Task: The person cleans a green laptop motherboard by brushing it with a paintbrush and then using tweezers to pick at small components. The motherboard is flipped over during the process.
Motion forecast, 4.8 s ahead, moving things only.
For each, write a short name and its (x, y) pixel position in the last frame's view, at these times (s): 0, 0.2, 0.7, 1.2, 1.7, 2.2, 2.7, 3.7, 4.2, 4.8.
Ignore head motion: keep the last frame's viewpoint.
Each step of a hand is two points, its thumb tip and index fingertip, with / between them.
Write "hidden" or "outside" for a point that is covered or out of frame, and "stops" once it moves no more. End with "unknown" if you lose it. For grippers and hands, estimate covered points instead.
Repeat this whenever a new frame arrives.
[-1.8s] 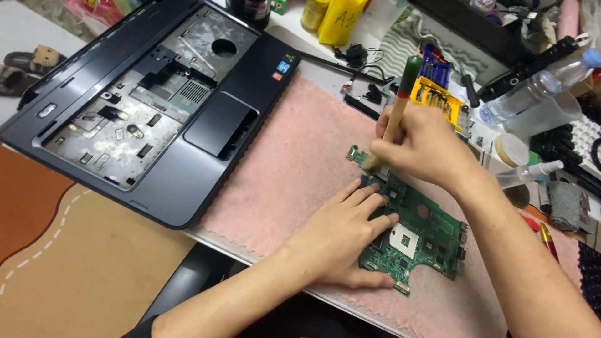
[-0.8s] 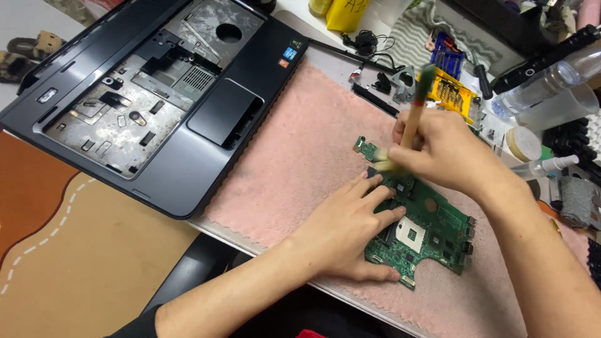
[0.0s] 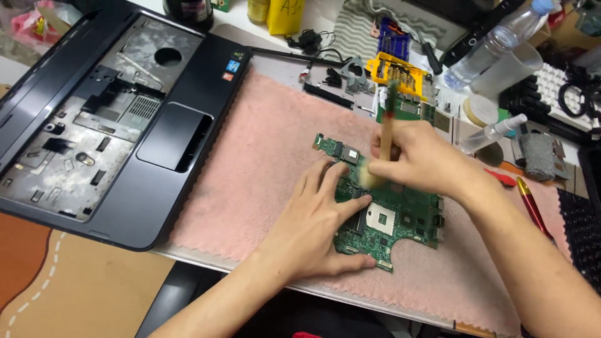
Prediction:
wooden paintbrush with green tip: (385, 141) (386, 140) (374, 143) (391, 137) (406, 157) (406, 158) (372, 167) (369, 180) (374, 188) (341, 202)
left hand: (375, 263)/(367, 197) (375, 265)/(371, 197) (375, 266)/(369, 197) (375, 264)/(373, 197) (376, 262)/(372, 197) (375, 262)/(367, 200) (331, 270)/(337, 150) (340, 260)/(350, 166) (339, 260)/(350, 179) (332, 259)/(344, 189)
right hand: (372, 167)/(387, 166) (350, 167)/(351, 166) (338, 166)/(354, 178) (355, 152)/(369, 174) (384, 174)/(407, 183) (390, 176)/(410, 182) (359, 189)/(372, 191) (348, 202)/(362, 203) (344, 202)/(369, 221) (339, 230)/(359, 232)

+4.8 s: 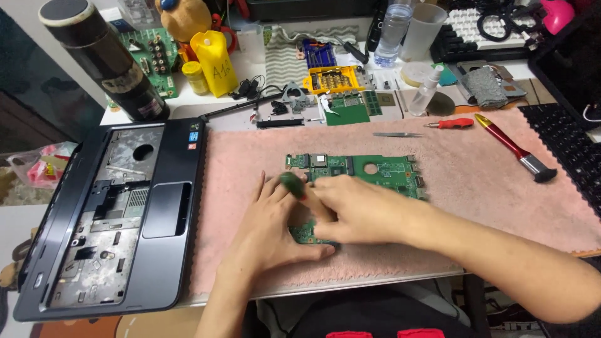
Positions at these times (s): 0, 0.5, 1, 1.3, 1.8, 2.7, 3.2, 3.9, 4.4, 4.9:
wooden paintbrush with green tip: (312, 205) (313, 214) (347, 206) (362, 219) (391, 202) (391, 170) (394, 171) (417, 144) (431, 125) (446, 155)
left hand: (328, 255)/(315, 192) (305, 264)/(310, 201) (303, 256)/(309, 226) (305, 252)/(304, 233) (306, 251)/(303, 234) (307, 251)/(303, 236) (307, 252)/(301, 238) (308, 252)/(302, 237) (308, 253)/(299, 237) (311, 193)/(307, 182)
right hand: (321, 228)/(336, 222) (288, 243)/(314, 246) (326, 231)/(347, 234) (345, 238)/(377, 246) (375, 228)/(386, 235) (376, 191)/(392, 193) (385, 196)/(399, 196) (396, 173)/(401, 176) (398, 142)/(399, 143) (429, 153)/(417, 162)

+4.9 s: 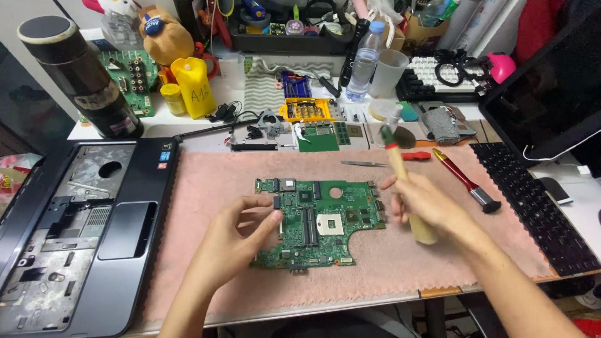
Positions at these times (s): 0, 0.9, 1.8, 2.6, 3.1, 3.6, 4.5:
green laptop motherboard: (316, 221) (317, 213) (312, 185) (305, 208) (311, 211) (310, 213) (305, 214)
wooden paintbrush with green tip: (406, 185) (404, 192) (407, 191) (429, 204) (439, 200) (412, 190) (458, 188)
left hand: (278, 216)/(276, 205) (267, 197)/(256, 190) (249, 195)/(247, 182) (235, 237)/(241, 215) (220, 258)/(217, 228) (316, 267)/(316, 182) (315, 260)/(326, 183)
right hand: (391, 182)/(381, 190) (380, 192)/(377, 194) (388, 197)/(378, 194) (412, 213)/(411, 197) (420, 205)/(421, 191) (402, 194)/(398, 178) (444, 177)/(455, 175)

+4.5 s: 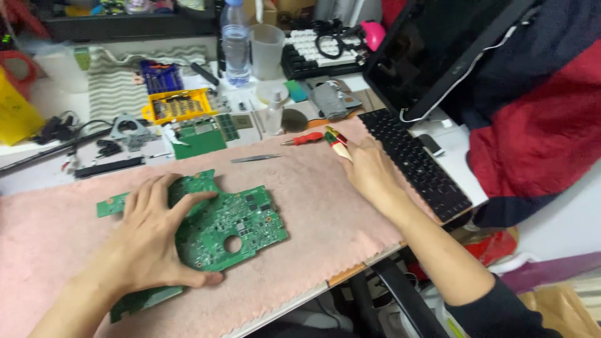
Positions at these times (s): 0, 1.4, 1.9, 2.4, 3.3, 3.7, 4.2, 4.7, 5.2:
green laptop motherboard: (195, 237) (183, 231) (182, 228) (184, 208) (185, 203) (181, 207) (179, 206) (153, 211) (147, 207)
metal tweezers: (256, 158) (278, 153) (272, 143) (265, 149) (271, 173) (277, 160) (280, 163) (275, 159) (283, 167)
left hand: (217, 285)/(211, 195) (201, 278)/(196, 191) (208, 281)/(199, 182) (228, 236)/(228, 199) (221, 227)/(230, 200) (220, 235)/(227, 200) (227, 253)/(216, 173) (196, 248)/(195, 174) (190, 246)/(186, 173)
right hand: (339, 156)/(349, 151) (278, 161)/(270, 155) (268, 148)/(266, 139) (258, 157)/(253, 148) (247, 186)/(248, 172) (260, 171)/(256, 161) (266, 169)/(262, 158) (266, 166)/(263, 153) (273, 177)/(275, 164)

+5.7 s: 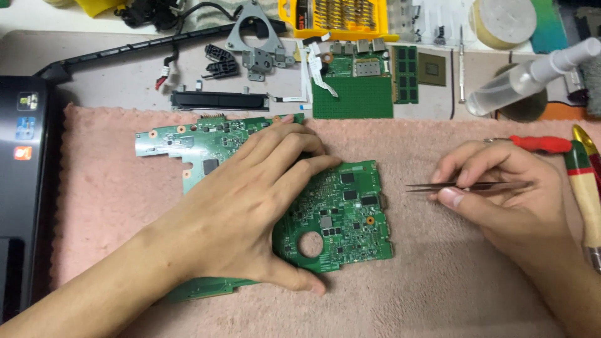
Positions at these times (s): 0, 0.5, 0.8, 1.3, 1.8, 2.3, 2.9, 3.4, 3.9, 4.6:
metal tweezers: (467, 187) (457, 251) (444, 262) (434, 261) (432, 259) (448, 252) (459, 223) (455, 227) stops
right hand: (442, 196)/(463, 185) (428, 261)/(451, 252) (414, 268)/(440, 266) (405, 264)/(433, 267) (406, 265)/(434, 274) (423, 262)/(451, 253) (436, 233)/(435, 227) (423, 235)/(471, 204) (426, 235)/(465, 224) (418, 240)/(481, 228)

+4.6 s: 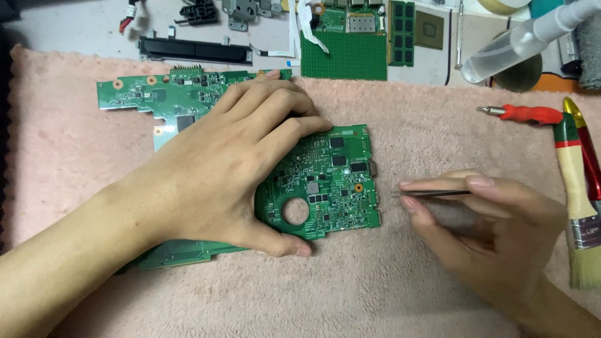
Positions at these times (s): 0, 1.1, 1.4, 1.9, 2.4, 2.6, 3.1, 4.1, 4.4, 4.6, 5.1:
metal tweezers: (449, 192) (412, 238) (409, 238) (409, 238) (407, 239) (407, 237) (404, 238) (406, 236) (405, 235) (404, 236) (397, 240)
right hand: (407, 207)/(475, 188) (377, 237)/(428, 252) (380, 247)/(417, 226) (376, 243)/(414, 254) (379, 242)/(410, 247) (379, 243)/(412, 233) (376, 240)/(375, 222) (374, 236)/(397, 219) (372, 238)/(410, 222) (373, 237)/(394, 229) (366, 240)/(400, 250)

